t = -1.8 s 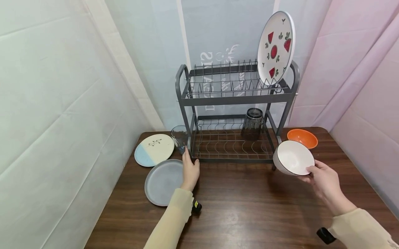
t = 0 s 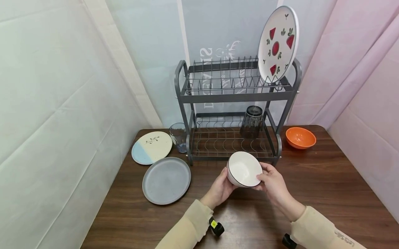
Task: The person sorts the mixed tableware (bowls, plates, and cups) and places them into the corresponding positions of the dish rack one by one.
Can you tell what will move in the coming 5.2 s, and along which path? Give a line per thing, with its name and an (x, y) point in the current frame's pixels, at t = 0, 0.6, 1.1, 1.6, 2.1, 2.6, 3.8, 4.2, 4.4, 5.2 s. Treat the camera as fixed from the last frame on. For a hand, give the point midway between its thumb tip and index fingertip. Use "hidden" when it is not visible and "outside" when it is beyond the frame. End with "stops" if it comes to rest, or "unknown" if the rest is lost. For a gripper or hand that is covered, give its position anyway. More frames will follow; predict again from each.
white ribbed bowl: (244, 170) (244, 172) (241, 172) (245, 155) (249, 143) (252, 141) (258, 137) (261, 138) stops
left hand: (234, 164) (238, 170) (236, 170) (241, 152) (248, 138) (256, 137) (261, 132) (264, 132) (265, 132) (267, 131)
right hand: (262, 170) (261, 172) (281, 153) (286, 142) stops

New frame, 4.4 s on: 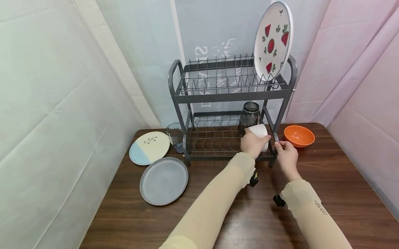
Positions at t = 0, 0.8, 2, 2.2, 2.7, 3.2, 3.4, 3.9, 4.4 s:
left hand: (262, 131) (264, 130) (263, 133) (263, 135) (258, 137) (255, 140) (253, 143) (242, 151) (214, 152)

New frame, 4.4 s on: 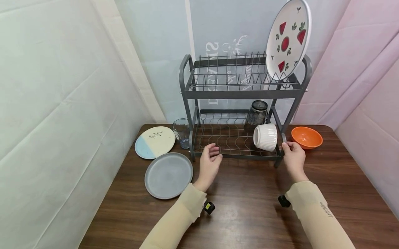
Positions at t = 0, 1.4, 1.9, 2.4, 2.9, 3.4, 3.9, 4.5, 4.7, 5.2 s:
left hand: (222, 150) (150, 171) (142, 181) (145, 187) (147, 190) (150, 192) stops

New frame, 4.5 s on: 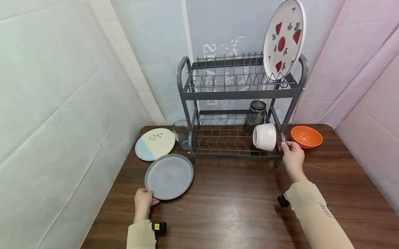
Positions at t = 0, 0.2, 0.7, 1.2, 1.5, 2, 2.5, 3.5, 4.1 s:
gray plate: (169, 177) (169, 177) (169, 178) (167, 181) (163, 179) (166, 171) (176, 170) (194, 172) (210, 168)
left hand: (151, 194) (150, 193) (150, 193) (147, 196) (144, 191) (145, 183) (153, 179) (170, 177) (187, 172)
right hand: (289, 142) (289, 142) (289, 142) (289, 143) (289, 143) (289, 143) (289, 144) (289, 146) (279, 156)

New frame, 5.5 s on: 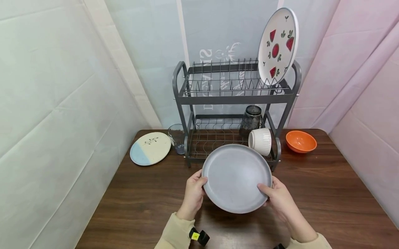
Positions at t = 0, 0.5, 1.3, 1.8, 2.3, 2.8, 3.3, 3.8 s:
gray plate: (237, 178) (240, 178) (253, 166) (258, 152) (264, 123) (272, 91) (278, 64) (278, 43)
left hand: (210, 175) (213, 172) (188, 145) (191, 142) stops
right hand: (264, 180) (267, 180) (282, 167) (289, 150) (298, 118) (308, 84) (312, 60) (311, 37)

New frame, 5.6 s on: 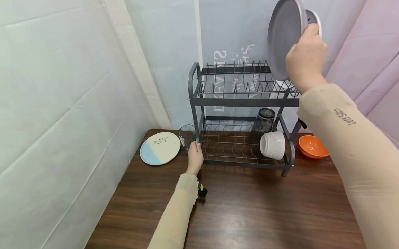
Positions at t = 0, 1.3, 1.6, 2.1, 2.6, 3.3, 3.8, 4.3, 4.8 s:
gray plate: (287, 38) (277, 50) stops
right hand: (312, 32) (298, 44) (297, 43) (298, 45) (296, 52) (294, 59) (298, 65) (303, 84) (307, 117)

